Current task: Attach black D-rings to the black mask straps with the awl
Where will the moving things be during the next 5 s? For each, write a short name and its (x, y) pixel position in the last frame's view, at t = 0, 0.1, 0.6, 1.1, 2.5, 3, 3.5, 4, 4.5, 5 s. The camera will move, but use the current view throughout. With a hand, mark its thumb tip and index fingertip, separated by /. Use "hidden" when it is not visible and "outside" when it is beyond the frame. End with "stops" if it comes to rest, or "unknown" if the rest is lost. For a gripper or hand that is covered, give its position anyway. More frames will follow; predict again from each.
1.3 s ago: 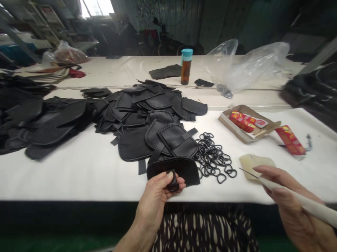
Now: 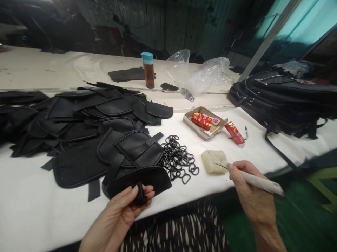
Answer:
white-handled awl: (254, 181) (262, 187) (185, 197) (176, 195) (186, 224) (192, 218) (197, 213) (200, 209) (149, 204) (176, 192)
black mask piece with strap: (140, 181) (141, 182) (140, 187) (138, 187) (137, 193) outside outside stops
black mask piece with strap: (140, 148) (140, 148) (140, 148) (140, 148) (140, 148) (140, 148) (145, 159) (148, 155) (99, 186) (140, 223)
left hand: (141, 189)/(146, 186) (141, 191)/(145, 188) (138, 194)/(145, 194) (137, 196)/(145, 194) (131, 196)/(135, 202) outside (143, 147)/(147, 145) (152, 140)/(152, 140) (94, 158)/(91, 154) (134, 185)/(134, 192)
right hand: (230, 165)/(234, 175) (232, 170)/(235, 178) (161, 189)/(164, 196) (154, 190)/(157, 198) (170, 219)/(174, 221) unknown

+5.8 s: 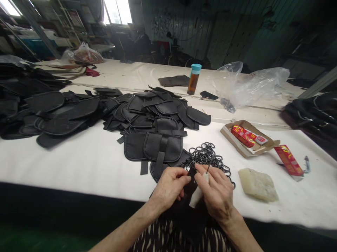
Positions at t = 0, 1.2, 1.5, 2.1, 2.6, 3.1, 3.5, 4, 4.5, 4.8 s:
white-handled awl: (199, 190) (212, 183) (198, 208) (183, 243) (199, 230) (198, 217) stops
black mask piece with strap: (187, 206) (189, 190) (174, 177) (182, 190) (178, 182) (178, 186) stops
black D-ring: (192, 172) hidden hidden hidden (177, 202) (183, 207) (183, 207) (182, 208) (180, 209) (179, 210)
left hand: (191, 177)/(190, 186) (179, 178)/(177, 178) (173, 175)/(182, 192) (184, 192)/(177, 196) (180, 187)/(182, 189) (183, 192)/(190, 189) (184, 195)/(187, 192) (182, 198)/(182, 193) (185, 193)/(191, 191) (186, 194)/(191, 191)
right hand: (200, 178)/(193, 178) (194, 170)/(200, 169) (186, 188)/(184, 191) (180, 235)/(173, 241) (189, 206)/(186, 213) (189, 200)/(191, 201) (189, 199)/(192, 201) (189, 197)/(192, 203) stops

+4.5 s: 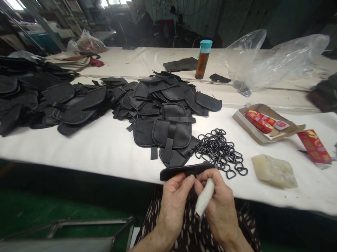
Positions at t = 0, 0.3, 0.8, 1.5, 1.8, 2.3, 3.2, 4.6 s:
white-handled awl: (205, 197) (206, 196) (218, 181) (218, 172) (219, 175) (218, 174) outside outside
black mask piece with strap: (187, 172) (187, 172) (186, 173) (184, 170) (184, 170) (184, 169) (184, 161) (189, 158)
black D-ring: (190, 190) (189, 190) (187, 191) (184, 188) (184, 189) (184, 186) (185, 174) (192, 171)
left hand: (195, 176)/(201, 174) (195, 176)/(201, 174) (190, 173)/(194, 182) (187, 171)/(191, 178) (187, 171)/(191, 178) (186, 169)/(191, 178) (184, 163)/(186, 164) (188, 163)/(191, 162)
right hand: (197, 180)/(201, 186) (197, 180)/(201, 186) (207, 169)/(212, 170) (201, 162)/(209, 163) (201, 163)/(207, 163) (200, 164)/(206, 164) (327, 192)/(312, 188) (316, 185)/(308, 197)

